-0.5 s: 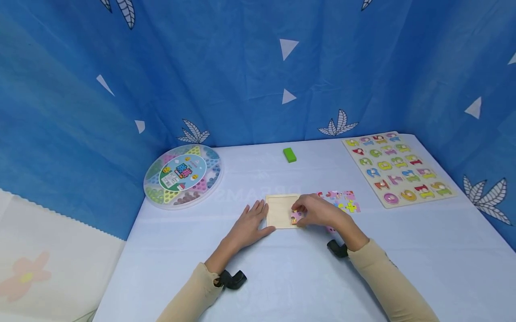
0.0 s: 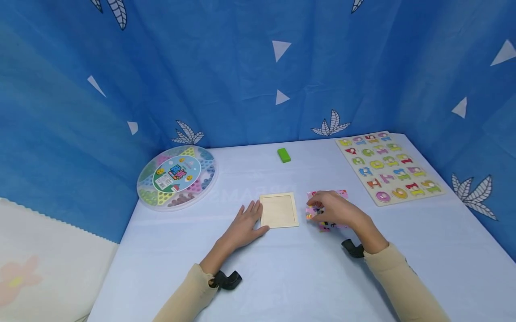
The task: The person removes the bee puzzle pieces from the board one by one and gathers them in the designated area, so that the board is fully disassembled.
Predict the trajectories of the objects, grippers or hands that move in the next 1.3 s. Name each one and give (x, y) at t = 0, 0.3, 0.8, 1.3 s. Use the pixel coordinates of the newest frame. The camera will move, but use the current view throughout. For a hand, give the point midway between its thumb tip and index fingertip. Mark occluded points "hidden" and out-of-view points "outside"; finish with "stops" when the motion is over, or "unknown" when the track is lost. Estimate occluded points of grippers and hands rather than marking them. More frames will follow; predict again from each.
pink bee jigsaw piece: (310, 214) (332, 214) (349, 218) (354, 220)
right hand: (310, 216) (330, 216) (348, 222) (353, 223)

